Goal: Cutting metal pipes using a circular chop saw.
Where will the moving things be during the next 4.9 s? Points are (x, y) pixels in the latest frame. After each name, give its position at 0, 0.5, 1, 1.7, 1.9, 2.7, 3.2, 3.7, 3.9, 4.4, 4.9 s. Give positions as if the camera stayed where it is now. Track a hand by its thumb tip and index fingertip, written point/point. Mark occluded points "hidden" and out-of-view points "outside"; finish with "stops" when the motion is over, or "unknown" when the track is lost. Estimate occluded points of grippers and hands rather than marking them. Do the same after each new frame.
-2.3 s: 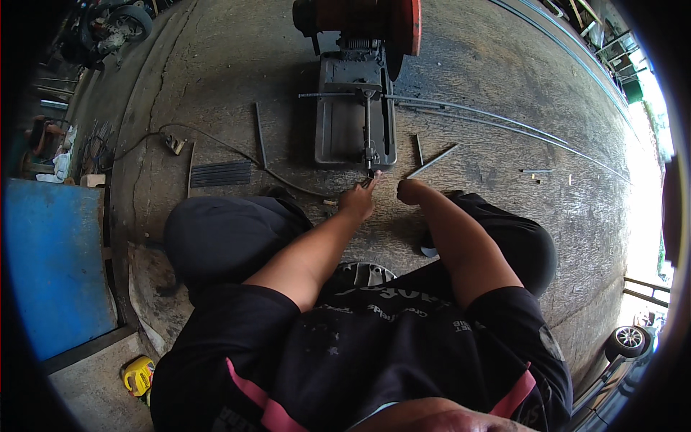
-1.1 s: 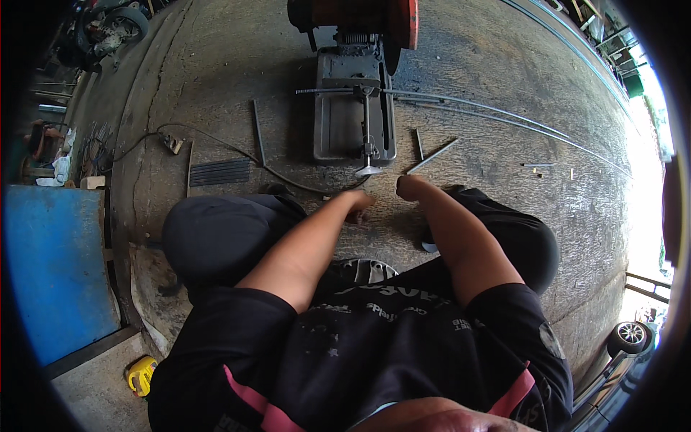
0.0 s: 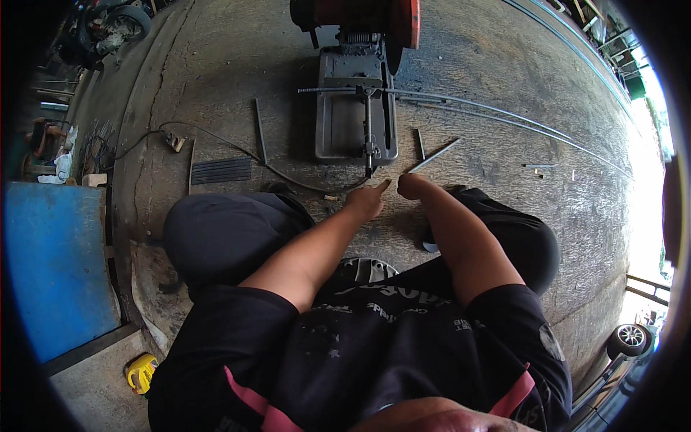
short gray metal pipe: (345, 89) (345, 89) (345, 89) (345, 89) (345, 89) (345, 89) (345, 90) (308, 87) (286, 64) outside outside
left hand: (379, 204)/(384, 181) (378, 221)/(370, 221) (378, 209)/(369, 188) (371, 205)/(368, 174) (368, 219)/(360, 210) (313, 115)/(318, 123) (314, 90)/(315, 103) (279, 98)/(286, 96) (252, 78)/(260, 72) unknown
right hand: (402, 191)/(404, 192) (401, 191)/(404, 192) (401, 192)/(404, 191) (398, 191)/(402, 192) (398, 191)/(401, 192) (331, 122)/(332, 125) (334, 127)/(332, 128) (326, 91)/(321, 98) (310, 54)/(303, 62) outside (333, 16)/(347, 21)

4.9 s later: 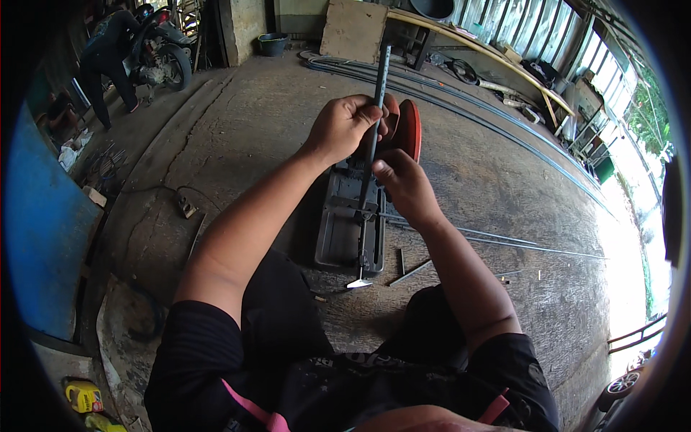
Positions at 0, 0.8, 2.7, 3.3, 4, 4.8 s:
short gray metal pipe: (375, 127) (381, 131) (415, 138) (385, 137) (385, 143) (412, 142)
left hand: (382, 108)/(388, 116) (387, 125)/(387, 119) (396, 133)/(393, 141) (384, 112)/(383, 116) (388, 114)/(389, 118) (396, 151)/(391, 169)
right hand: (374, 162)/(378, 164) (365, 173)/(362, 163) (416, 129)/(412, 130) (378, 148)/(379, 145) (373, 158)/(375, 155) (407, 141)/(400, 139)

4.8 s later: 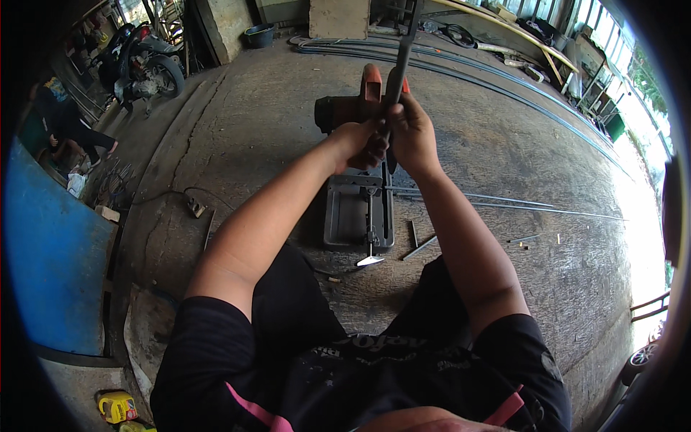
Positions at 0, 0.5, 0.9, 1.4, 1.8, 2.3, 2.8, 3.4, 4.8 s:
short gray metal pipe: (394, 108) (430, 146) (443, 168) (441, 204) (420, 225) (402, 231) (400, 229) (398, 230) (392, 227)
orange chop saw head with handle and blade guard: (369, 105) (369, 105) (369, 105) (378, 107) (385, 125) (396, 139) (391, 142) (394, 140) (397, 149)
left hand: (382, 121)/(380, 139) (335, 109)/(335, 118) (360, 84)/(360, 90) (380, 57)/(371, 63) (376, 94)/(373, 100) (374, 119)/(368, 124) (369, 121)/(365, 122) (367, 113)/(367, 117) (368, 132)/(361, 127)
right hand: (389, 107)/(382, 107) (420, 151)/(422, 147) (442, 163)/(433, 164) (441, 183)/(429, 197) (426, 210)/(419, 224) (403, 217)/(399, 232) (400, 214)/(396, 231) (400, 216)/(390, 232) (392, 214)/(385, 228)

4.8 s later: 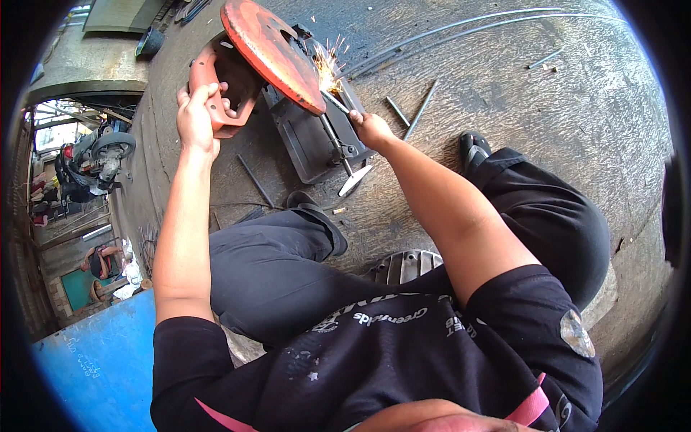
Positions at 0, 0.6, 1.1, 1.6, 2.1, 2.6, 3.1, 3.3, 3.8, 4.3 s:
right hand: (350, 111)/(356, 127) (353, 132)/(370, 137) (363, 137)/(362, 139) (353, 133)/(370, 137) (349, 144)/(361, 135) (357, 140)/(356, 136) (360, 140)/(360, 128) (362, 140)/(360, 127) (361, 140)/(359, 131) (349, 152)/(353, 141)

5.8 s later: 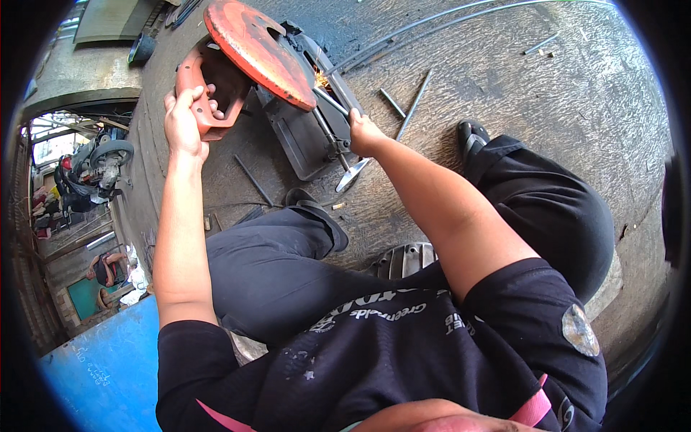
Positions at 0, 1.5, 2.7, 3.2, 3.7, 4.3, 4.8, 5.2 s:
right hand: (355, 140)/(353, 121) (353, 137)/(355, 125) (347, 117)/(353, 116) (351, 111)/(348, 121) (343, 120)/(352, 116) (347, 111)/(353, 112) stops

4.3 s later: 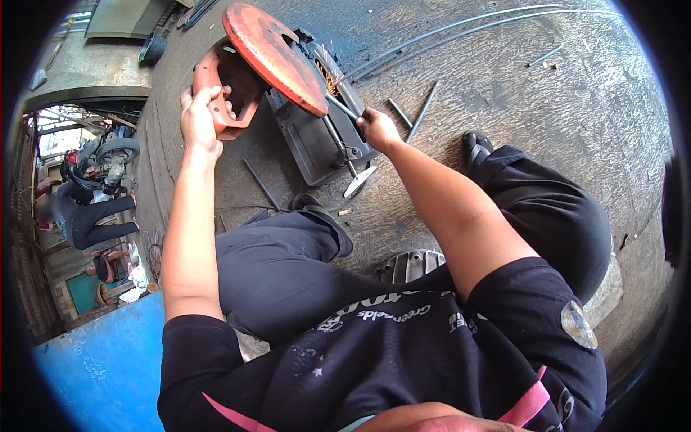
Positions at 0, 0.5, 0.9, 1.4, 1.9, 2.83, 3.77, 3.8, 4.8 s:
short gray metal pipe: (368, 127) (370, 139) (369, 142) (367, 131) (370, 123) (378, 113) (366, 77) stops
right hand: (357, 119)/(362, 120) (357, 119)/(356, 129) (356, 123)/(353, 135) (353, 129)/(363, 129) (355, 122)/(367, 118) (365, 107)/(368, 112) (360, 78)/(360, 75) stops

